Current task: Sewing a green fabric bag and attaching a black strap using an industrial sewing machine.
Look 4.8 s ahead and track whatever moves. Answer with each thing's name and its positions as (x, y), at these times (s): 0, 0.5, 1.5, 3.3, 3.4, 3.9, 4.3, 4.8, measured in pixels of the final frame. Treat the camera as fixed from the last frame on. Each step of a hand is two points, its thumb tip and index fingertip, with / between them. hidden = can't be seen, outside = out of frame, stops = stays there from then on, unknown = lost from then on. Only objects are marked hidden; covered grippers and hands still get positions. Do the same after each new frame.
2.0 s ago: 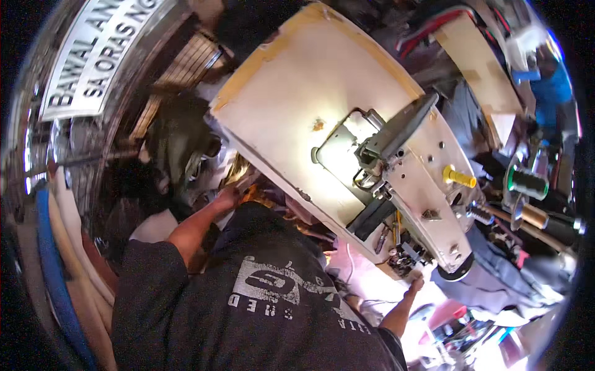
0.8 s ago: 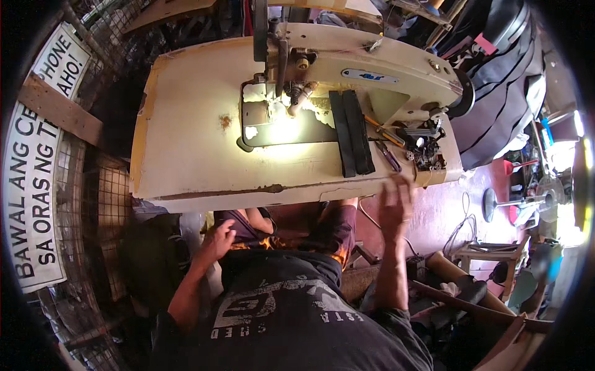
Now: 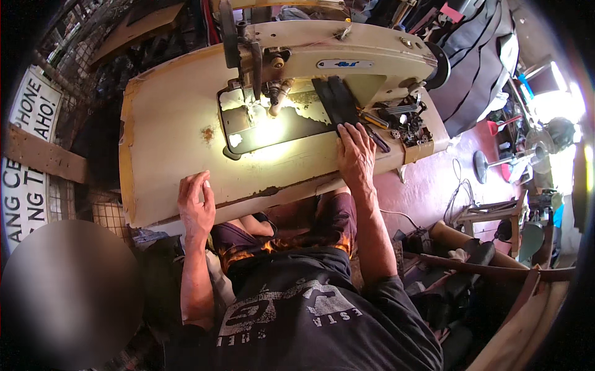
green fabric bag with striped handles: (163, 276) (163, 276) (163, 276) (163, 276) (150, 293) (131, 306) (130, 312) (191, 185)
left hand: (204, 186)/(206, 174) (206, 180)/(210, 170) (193, 176)/(195, 167) (178, 286)/(171, 284) (167, 295)/(164, 294) (117, 303)/(118, 298) (89, 310)/(89, 305) (204, 102)/(196, 101)
right hand: (342, 140)/(345, 125) (343, 141)/(346, 126) (418, 260)/(420, 256) (331, 219)/(334, 202) (333, 218)/(334, 202) (332, 216)/(336, 197) (296, 231)/(290, 209) (279, 236)/(274, 209)

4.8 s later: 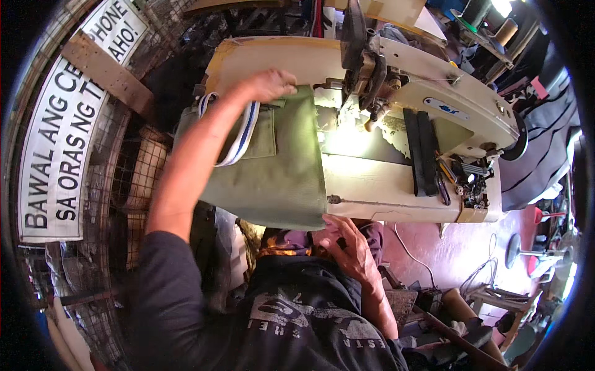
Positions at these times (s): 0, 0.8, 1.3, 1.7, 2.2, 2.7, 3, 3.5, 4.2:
green fabric bag with striped handles: (260, 162) (258, 171) stops
long black webbing strap: (386, 317) (386, 317) (386, 317) (386, 317) (386, 317) (386, 317) (386, 323) (459, 342) (379, 215)
left hand: (298, 89)/(290, 85) (320, 124)/(313, 120) (329, 152)/(339, 127) (325, 132)/(323, 103) (304, 83)/(300, 69) (263, 99)/(272, 84) (266, 104)/(276, 90) (295, 115)/(311, 98) (341, 165)/(344, 153)
right hand: (323, 244)/(329, 217) (370, 255)/(372, 248) (377, 261)/(381, 255) (378, 259)/(383, 253) (427, 299)/(429, 297) (388, 319)/(391, 321) (389, 317)/(395, 316) (516, 356)/(516, 348) (376, 184)/(371, 184)

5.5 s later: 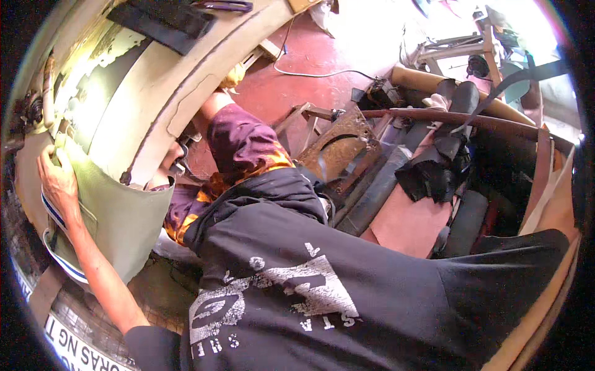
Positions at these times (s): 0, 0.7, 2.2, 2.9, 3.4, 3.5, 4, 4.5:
green fabric bag with striped handles: (107, 218) (113, 207) (112, 218) (113, 218) (115, 219) (115, 218) (113, 219) (110, 221)
long black webbing strap: (497, 93) (232, 195) (115, 157) (97, 154) (105, 163) (119, 153) (116, 158) (113, 160)
left hand: (61, 147)/(54, 144) (70, 144)/(73, 137) (82, 133)/(85, 123) (85, 128)/(86, 112) (87, 122)/(88, 121) (88, 122)/(89, 120) (84, 124)/(87, 116) (84, 129)/(84, 118)
right hand: (484, 161)/(484, 159) (259, 88)/(259, 84) (102, 127)/(101, 118) (104, 130)/(94, 121) (105, 131)/(95, 119) (100, 107)/(102, 102) (91, 122)/(97, 125) (95, 113)/(99, 122)

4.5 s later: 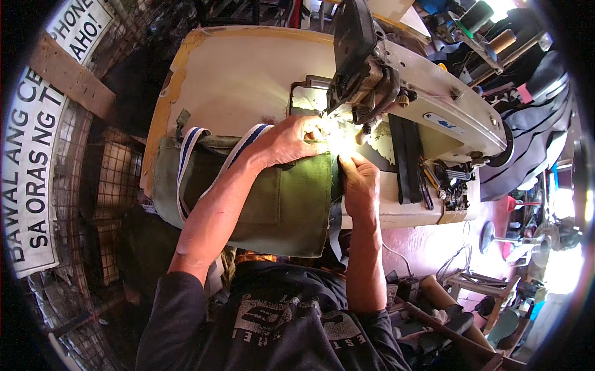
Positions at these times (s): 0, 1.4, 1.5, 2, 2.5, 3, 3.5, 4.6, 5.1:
right hand: (344, 154)/(333, 156) (335, 155)/(336, 153) (332, 156)/(332, 156) (347, 152)/(338, 154) (338, 154)/(330, 161) (348, 155)/(336, 155) (344, 151)/(330, 151) (343, 153)/(335, 150) (351, 147)/(339, 143)

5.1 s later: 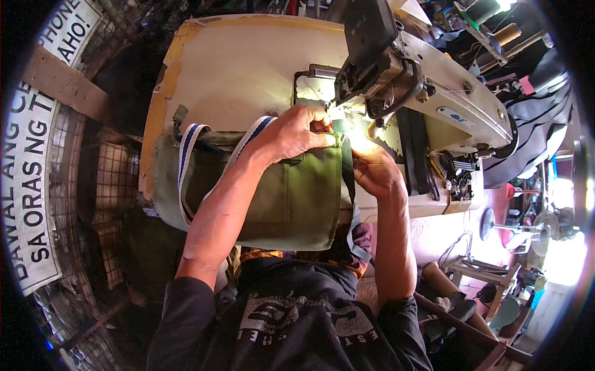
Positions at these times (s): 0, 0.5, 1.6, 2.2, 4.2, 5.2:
long black webbing strap: (351, 187) (349, 189) (344, 197) (344, 201) (344, 195) (345, 200)
left hand: (334, 141)/(328, 137) (330, 142)/(329, 135) (337, 141)/(333, 133) (338, 138)/(337, 124) stops
right hand: (358, 139)/(346, 135) (341, 144)/(337, 142) (340, 147)/(344, 142) (338, 146)/(345, 142) (335, 149)/(334, 149) (335, 147)/(337, 143)

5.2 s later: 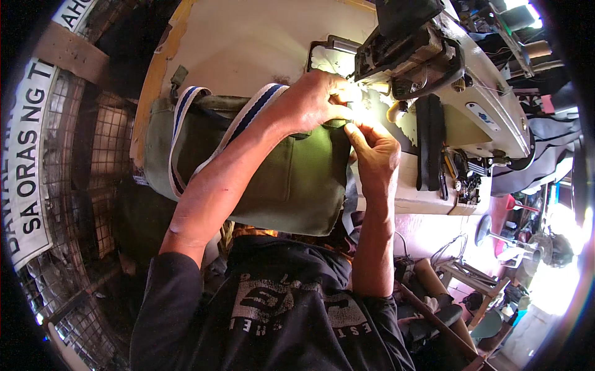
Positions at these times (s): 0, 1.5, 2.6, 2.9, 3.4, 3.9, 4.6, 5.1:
long black webbing strap: (351, 185) (347, 199) (345, 184) (343, 158) (340, 162) (347, 183) stops
left hand: (351, 114)/(348, 103) (329, 129)/(352, 111) (328, 130)/(341, 119) (327, 129)/(340, 115) (324, 128)/(337, 107) (324, 127)/(337, 102) (330, 125)/(345, 98) (326, 127)/(339, 109)
right hand: (348, 127)/(349, 122) (342, 139)/(346, 126) (347, 136)/(349, 124) (338, 143)/(354, 133) (341, 143)/(348, 131) (353, 127)/(350, 116) (350, 128)/(347, 115) (348, 135)/(346, 121)

